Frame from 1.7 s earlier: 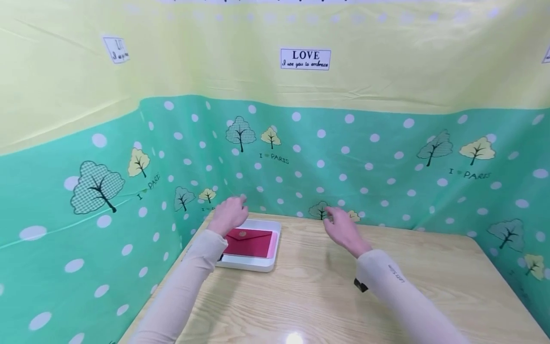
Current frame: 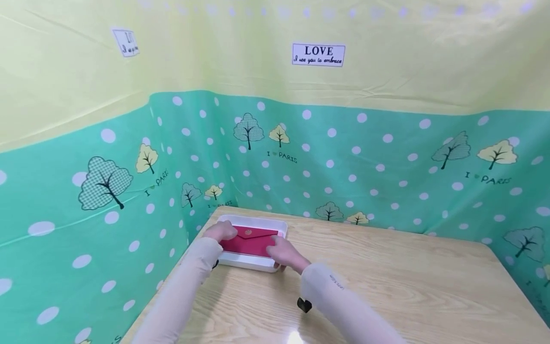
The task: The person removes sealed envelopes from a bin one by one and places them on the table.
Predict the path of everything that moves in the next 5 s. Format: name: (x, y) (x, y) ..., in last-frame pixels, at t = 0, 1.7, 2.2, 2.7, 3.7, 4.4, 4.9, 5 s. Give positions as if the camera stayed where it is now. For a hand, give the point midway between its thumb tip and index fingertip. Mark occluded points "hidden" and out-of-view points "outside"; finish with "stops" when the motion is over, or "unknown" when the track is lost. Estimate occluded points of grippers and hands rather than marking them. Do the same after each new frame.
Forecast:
red envelope: (248, 241) (248, 241) (250, 241) (251, 240) (253, 237) (256, 235) (259, 234) (261, 234)
right hand: (266, 244) (265, 251) (266, 250) (267, 247) (273, 240) (278, 240) (285, 240) (286, 238)

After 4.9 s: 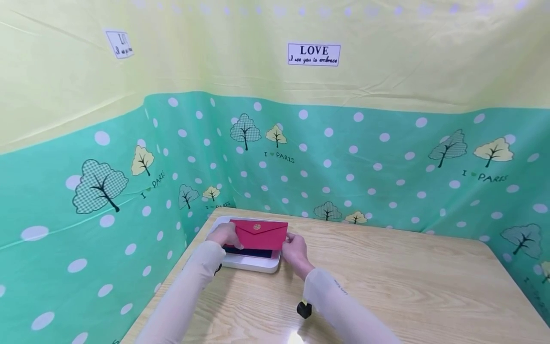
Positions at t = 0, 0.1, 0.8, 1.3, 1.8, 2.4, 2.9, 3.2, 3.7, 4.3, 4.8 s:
red envelope: (257, 235) (258, 235) (265, 233) (273, 233) (282, 234) (292, 234) (299, 234) (302, 233) (306, 233) (313, 234) (319, 236)
left hand: (235, 243) (236, 243) (243, 242) (251, 241) (262, 241) (270, 241) (277, 238) (279, 237) (282, 235) (281, 248) (277, 263)
right hand: (283, 240) (284, 239) (292, 238) (299, 238) (310, 238) (321, 240) (330, 241) (332, 241) (337, 241) (345, 242) (352, 245)

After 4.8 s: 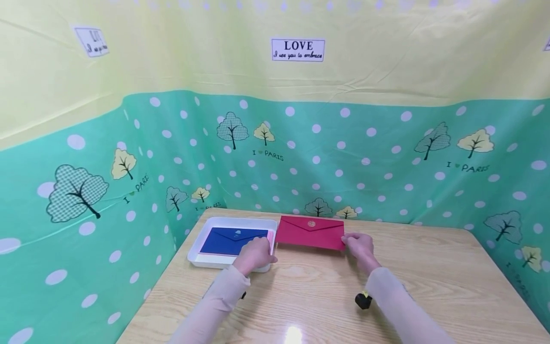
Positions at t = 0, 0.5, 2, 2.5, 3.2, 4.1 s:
right hand: (343, 240) (347, 243) (346, 245) (339, 248) (330, 257) (327, 252)

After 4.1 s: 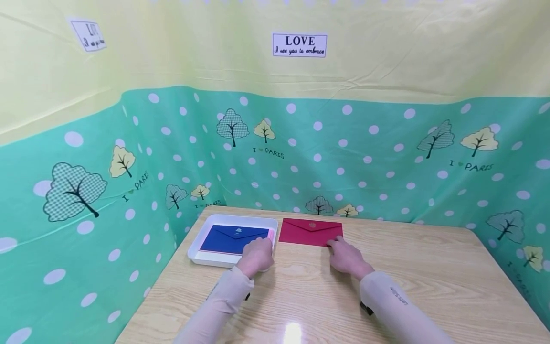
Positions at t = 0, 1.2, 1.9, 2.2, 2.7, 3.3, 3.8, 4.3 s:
left hand: (266, 261) (266, 261) (266, 260) (267, 261) (265, 256) (261, 250) (256, 243) (245, 239)
right hand: (328, 251) (326, 248) (327, 247) (327, 247) (327, 247) (324, 244) (316, 240) (305, 237)

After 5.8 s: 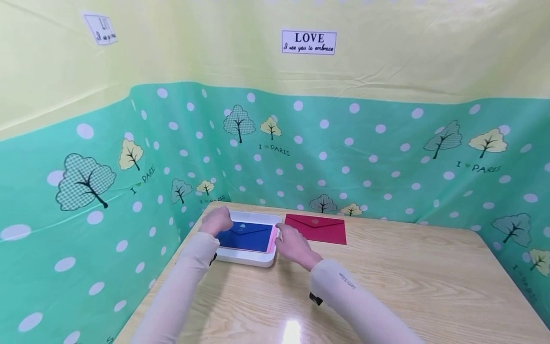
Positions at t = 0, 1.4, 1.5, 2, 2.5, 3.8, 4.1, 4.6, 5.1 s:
right hand: (273, 233) (260, 245) (260, 245) (260, 246) (260, 247) (260, 245) (263, 240) (262, 237) (260, 235)

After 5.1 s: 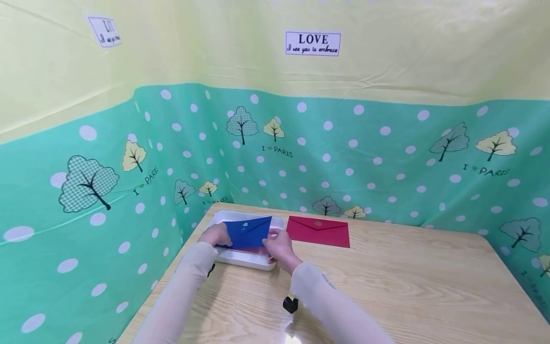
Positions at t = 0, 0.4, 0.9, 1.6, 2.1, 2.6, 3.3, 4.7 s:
blue envelope: (245, 234) (245, 235) (247, 236) (252, 236) (259, 237) (265, 238) (278, 238) (304, 248)
left hand: (223, 241) (223, 240) (223, 240) (227, 235) (230, 234) (237, 235) (249, 238) (274, 247)
right hand: (263, 238) (265, 241) (266, 242) (274, 242) (285, 243) (292, 244) (308, 247) (336, 259)

